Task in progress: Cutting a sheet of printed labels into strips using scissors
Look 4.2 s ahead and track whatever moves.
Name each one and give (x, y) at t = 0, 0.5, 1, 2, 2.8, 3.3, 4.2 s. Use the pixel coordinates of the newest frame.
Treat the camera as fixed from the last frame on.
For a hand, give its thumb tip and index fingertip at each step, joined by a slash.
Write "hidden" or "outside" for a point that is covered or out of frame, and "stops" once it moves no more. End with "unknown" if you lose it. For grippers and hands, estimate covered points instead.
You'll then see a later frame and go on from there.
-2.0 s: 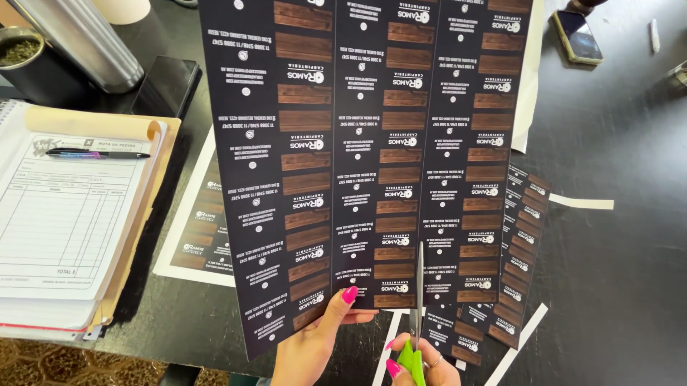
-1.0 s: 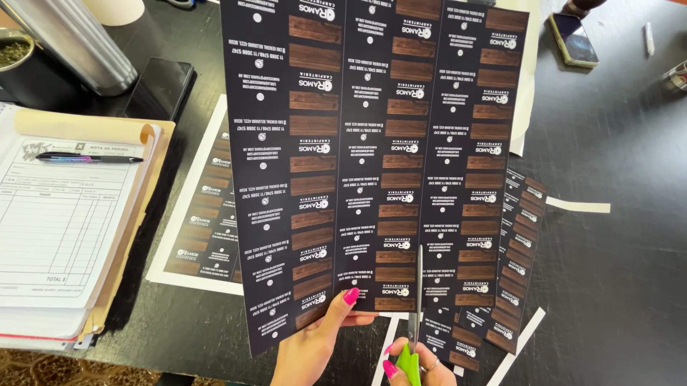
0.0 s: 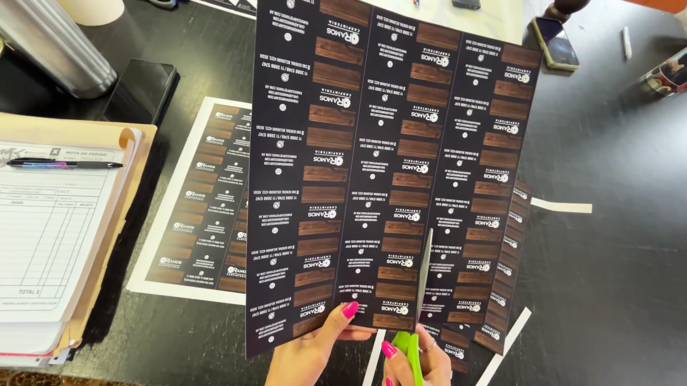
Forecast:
green-handled scissors: (412, 335) (410, 333) (408, 334) hidden (426, 335) (424, 339) (419, 346)
trimmed black label sheet: (386, 177) (383, 179) (380, 180) (365, 177) (388, 212) stops
left hand: (354, 304)/(355, 311) (355, 306)/(351, 304) (354, 305)/(355, 315) (339, 298)/(334, 291) (368, 322)/(369, 316) (364, 322)/(367, 320) (362, 326)/(368, 331)
right hand: (386, 347)/(411, 324) (383, 345)/(387, 324) (382, 344)/(384, 322) unknown

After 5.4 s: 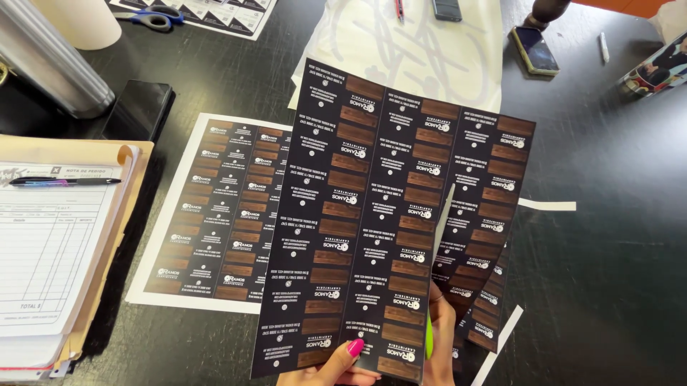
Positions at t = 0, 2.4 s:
green-handled scissors: (429, 327) (434, 311)
right hand: (400, 308)/(412, 275) (648, 228)/(627, 213)

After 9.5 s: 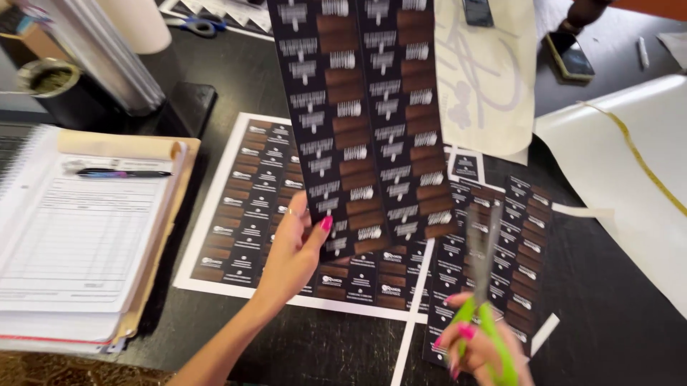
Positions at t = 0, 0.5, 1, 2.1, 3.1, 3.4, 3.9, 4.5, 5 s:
green-handled scissors: (481, 300) (418, 297) (403, 306) (405, 305) (404, 305) (404, 306) (404, 305) (402, 301) (409, 299)
trimmed black label sheet: (367, 118) (411, 128) (407, 149) (404, 147) (403, 143) (403, 142) (403, 143) (404, 140) (422, 150)
left hand: (330, 218)/(336, 194) (351, 210)/(358, 199) (344, 220)/(351, 203) (346, 219)/(353, 201) (344, 218)/(351, 198) (344, 219)/(351, 197) (344, 219)/(351, 200) (347, 218)/(355, 203) (357, 232)/(367, 220)
right hand: (457, 323)/(449, 304) (389, 327)/(389, 298) (375, 332)/(379, 305) (377, 332)/(381, 306) (380, 325)/(381, 310) (382, 326)/(381, 311) (380, 324)/(382, 313) (379, 320)/(381, 309) (383, 301)/(388, 296)

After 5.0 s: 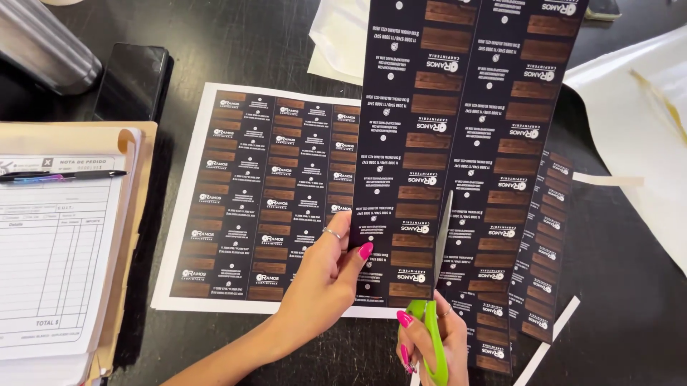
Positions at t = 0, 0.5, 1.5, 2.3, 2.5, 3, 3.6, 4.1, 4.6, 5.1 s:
green-handled scissors: (428, 311) (430, 312) (428, 311) (426, 309) (450, 305) (458, 327) (451, 324) (450, 329) stops
trimmed black label sheet: (455, 139) (459, 139) (453, 138) (452, 142) (449, 143) (482, 169) (482, 165) (478, 169) stops
left hand: (370, 247)/(382, 231) (372, 249)/(383, 239) (370, 248)/(381, 236) (369, 245)/(383, 220) (363, 239)/(380, 211) (391, 272)/(411, 246) (386, 268)/(406, 244) (387, 269)/(408, 242) (388, 270)/(408, 242) (391, 278)/(403, 238)
right hand: (399, 313)/(404, 307) (400, 312)/(403, 308) (401, 313)/(403, 302) (398, 320)/(396, 314) (441, 348)/(414, 300) (422, 305)/(436, 264) (412, 304)/(422, 264) (408, 306)/(418, 269) (407, 306)/(416, 274) (408, 304)/(415, 276)

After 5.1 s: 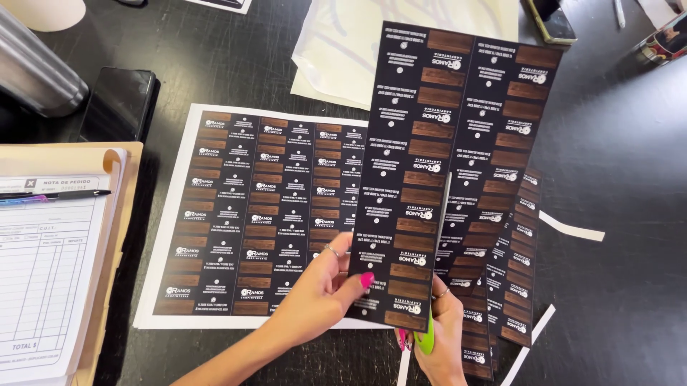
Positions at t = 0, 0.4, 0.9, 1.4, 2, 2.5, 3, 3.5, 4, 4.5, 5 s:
green-handled scissors: (427, 332) (419, 308) (422, 344) (420, 345) (419, 346) (420, 347) (428, 322) (428, 322) (426, 321) (435, 303) (437, 295)
trimmed black label sheet: (445, 180) (415, 235) (414, 232) (410, 231) (410, 235) (413, 235) (424, 240) (422, 241) (422, 242) (429, 249) (423, 252)
left hand: (371, 280)/(381, 242) (349, 247)/(362, 227) (350, 252)/(367, 234) (348, 251)/(364, 233) (349, 252)/(365, 235) (350, 252)/(367, 232) (359, 265)/(375, 243) (358, 264)/(376, 243) (358, 263)/(377, 240) (365, 272)/(385, 248) (367, 276)/(388, 254)
right hand: (389, 307)/(396, 280) (388, 319)/(402, 283) (385, 314)/(385, 282) (384, 316)/(383, 283) (379, 310)/(380, 286) (384, 312)/(385, 288) (388, 285)/(393, 253) (388, 289)/(397, 257) (388, 286)/(390, 259) (400, 270)/(404, 248) (404, 265)/(408, 233)

